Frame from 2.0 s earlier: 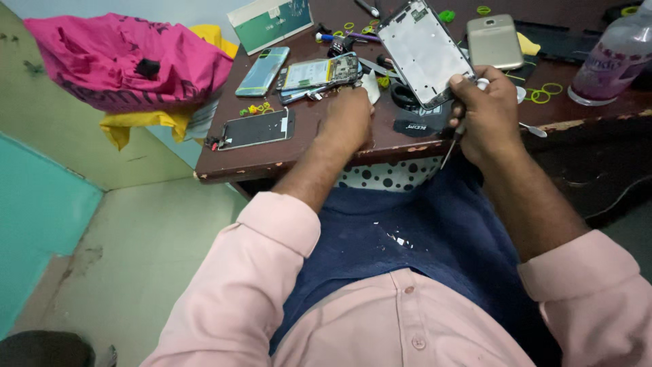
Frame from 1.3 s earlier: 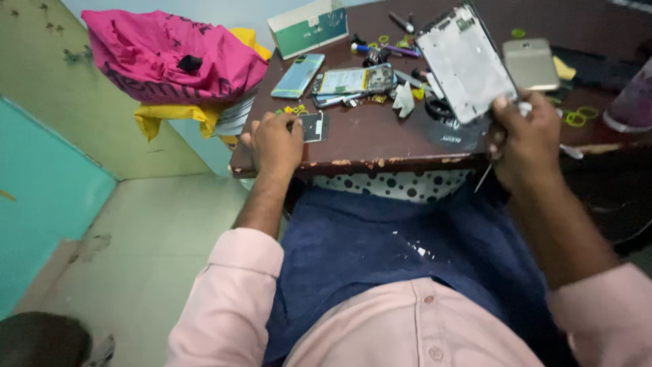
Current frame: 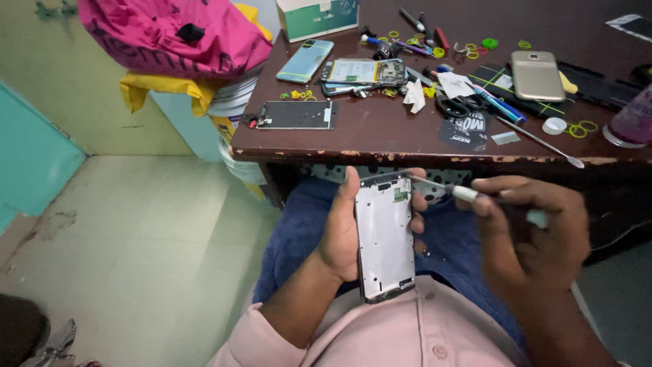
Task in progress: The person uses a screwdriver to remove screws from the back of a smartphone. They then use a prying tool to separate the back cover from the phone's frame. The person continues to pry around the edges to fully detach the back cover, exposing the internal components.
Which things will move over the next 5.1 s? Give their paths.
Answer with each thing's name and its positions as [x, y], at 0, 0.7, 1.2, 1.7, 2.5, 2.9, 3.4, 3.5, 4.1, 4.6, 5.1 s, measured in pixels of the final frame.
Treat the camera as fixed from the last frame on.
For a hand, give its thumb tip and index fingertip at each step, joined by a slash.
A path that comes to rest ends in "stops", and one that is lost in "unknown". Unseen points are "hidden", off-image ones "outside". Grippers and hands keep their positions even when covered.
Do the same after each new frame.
dark-framed smartphone body: [385, 238] [384, 238] [385, 254] [389, 266] stops
silver metal phone cover plate: [385, 236] [384, 238] [385, 253] [390, 268] stops
purple and white screwdriver: [479, 199] [470, 200] [464, 207] [470, 211] [463, 213] [475, 211] stops
left hand: [343, 168]/[417, 174] [350, 169]/[416, 177] [370, 184]/[417, 200] [388, 258]/[422, 216] [380, 258]/[417, 216] [386, 261]/[424, 217] [391, 258]/[425, 207] [391, 258]/[423, 204] [392, 255]/[423, 202] stops
right hand: [484, 198]/[517, 190] [472, 200]/[488, 188] [464, 205]/[467, 192] [477, 207]/[475, 185] [471, 217]/[462, 175] [490, 210]/[481, 177] [487, 215]/[477, 179] [488, 216]/[479, 183] [484, 213]/[480, 188] [485, 220]/[478, 194] [484, 219]/[478, 191]

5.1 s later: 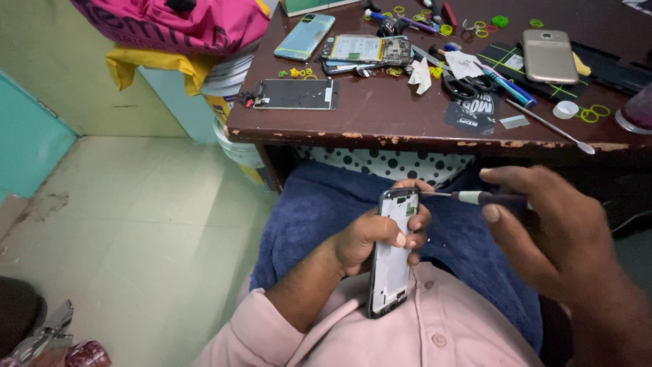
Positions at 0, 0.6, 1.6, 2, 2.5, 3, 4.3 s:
dark-framed smartphone body: [391, 253] [378, 256] [370, 266] [370, 266] [372, 266] [374, 266] [376, 272]
silver metal phone cover plate: [391, 254] [378, 255] [370, 265] [370, 265] [372, 265] [374, 265] [376, 271]
purple and white screwdriver: [482, 198] [456, 221] [456, 239] [458, 236] [454, 210] [446, 210] [451, 216]
left hand: [397, 240]/[429, 190] [392, 191]/[432, 226] [393, 210]/[435, 253] [394, 209]/[433, 253] [392, 199]/[441, 243] [393, 200]/[441, 246] [405, 207]/[445, 261]
right hand: [493, 206]/[488, 176] [464, 223]/[463, 195] [463, 247]/[451, 210] [462, 248]/[450, 209] [465, 225]/[452, 198] [453, 226]/[440, 199] [457, 217]/[451, 191]

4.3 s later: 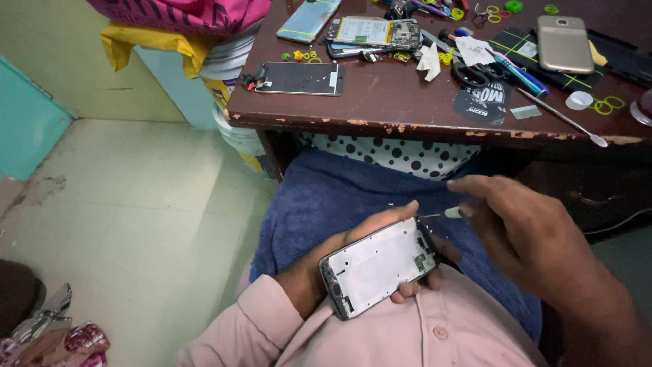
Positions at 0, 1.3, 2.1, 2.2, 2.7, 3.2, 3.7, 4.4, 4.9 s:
dark-framed smartphone body: [378, 267] [378, 268] [377, 268] [376, 268] [376, 268] [378, 264] [380, 211] [379, 169] [378, 171]
silver metal phone cover plate: [378, 266] [378, 267] [377, 267] [376, 267] [376, 267] [378, 263] [380, 211] [379, 169] [378, 171]
purple and white screwdriver: [459, 211] [463, 213] [464, 216] [463, 215] [464, 214] [462, 208] [457, 138] [433, 97] [417, 96]
left hand: [409, 201]/[450, 257] [415, 206]/[456, 264] [416, 206]/[457, 263] [415, 206]/[455, 262] [414, 207]/[454, 263] [414, 204]/[453, 258] [408, 143]/[455, 187] [392, 101]/[447, 147] [387, 107]/[442, 150]
right hand: [465, 213]/[459, 185] [469, 214]/[458, 167] [472, 217]/[462, 179] [468, 216]/[460, 176] [469, 216]/[462, 176] [463, 205]/[458, 171] [468, 138]/[457, 95] [436, 89]/[430, 66] [420, 87]/[411, 60]

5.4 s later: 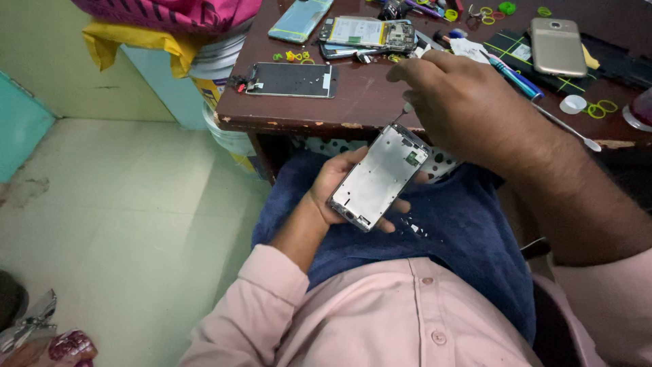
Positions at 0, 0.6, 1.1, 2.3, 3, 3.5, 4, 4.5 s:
dark-framed smartphone body: [379, 177] [375, 169] [375, 169] [373, 169] [371, 178] [362, 180] [368, 180] [387, 175]
silver metal phone cover plate: [379, 177] [375, 169] [375, 169] [373, 169] [371, 178] [362, 180] [368, 180] [387, 175]
purple and white screwdriver: [410, 106] [396, 89] [399, 86] [412, 99] stops
left hand: [361, 143]/[407, 149] [356, 134]/[399, 140] [355, 136]/[398, 141] [354, 137]/[397, 141] [352, 138]/[393, 148] [345, 144]/[384, 152] [354, 141]/[390, 154] [369, 144]/[414, 151]
right hand: [409, 98]/[398, 73] [398, 78]/[385, 51] [402, 86]/[380, 57] [403, 117]/[400, 106] [381, 117]/[393, 111] [317, 95]/[327, 85] [372, 109]/[374, 97] [429, 180]/[436, 153]

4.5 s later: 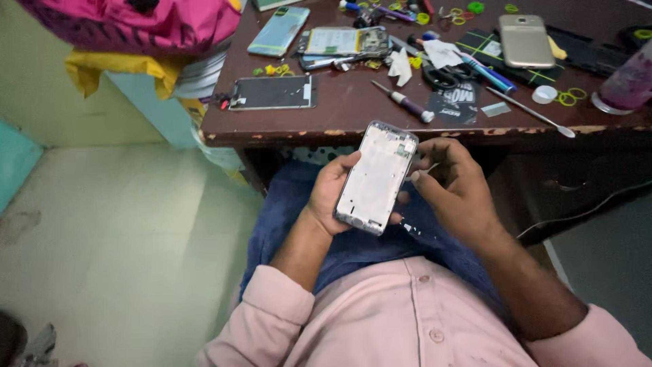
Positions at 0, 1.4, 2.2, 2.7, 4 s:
dark-framed smartphone body: [376, 177] [389, 199] [381, 204] [377, 198] [364, 189]
silver metal phone cover plate: [376, 177] [391, 199] [384, 204] [378, 197] [364, 189]
left hand: [355, 150]/[399, 152] [381, 163]/[416, 188] [378, 167]/[413, 195] [368, 161]/[408, 179] [344, 150]/[385, 161]
right hand: [416, 179]/[419, 152] [434, 179]/[441, 181] [425, 187]/[437, 181] [445, 161]/[450, 165] [322, 85]/[327, 88]

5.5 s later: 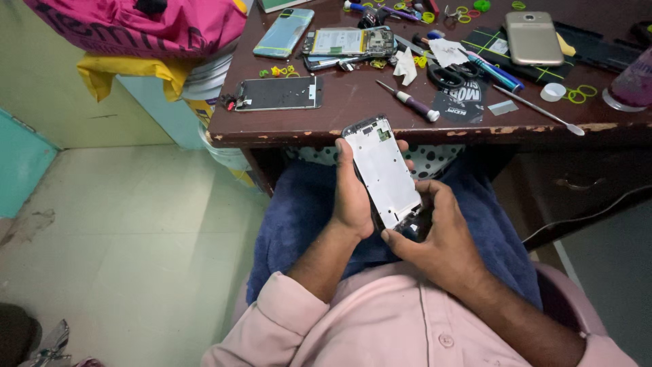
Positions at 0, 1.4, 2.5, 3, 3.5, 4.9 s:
silver metal phone cover plate: [384, 173] [380, 174] [386, 173] [398, 169] [443, 149] [392, 91]
left hand: [332, 142]/[390, 134] [335, 134]/[394, 135] [341, 139]/[397, 139] [340, 138]/[390, 133] [342, 132]/[399, 142] [344, 130]/[411, 137]
right hand: [386, 236]/[422, 185] [412, 215]/[410, 208] [390, 241]/[411, 204] [417, 221]/[436, 186] [492, 185]/[465, 169] [428, 129]/[444, 98]

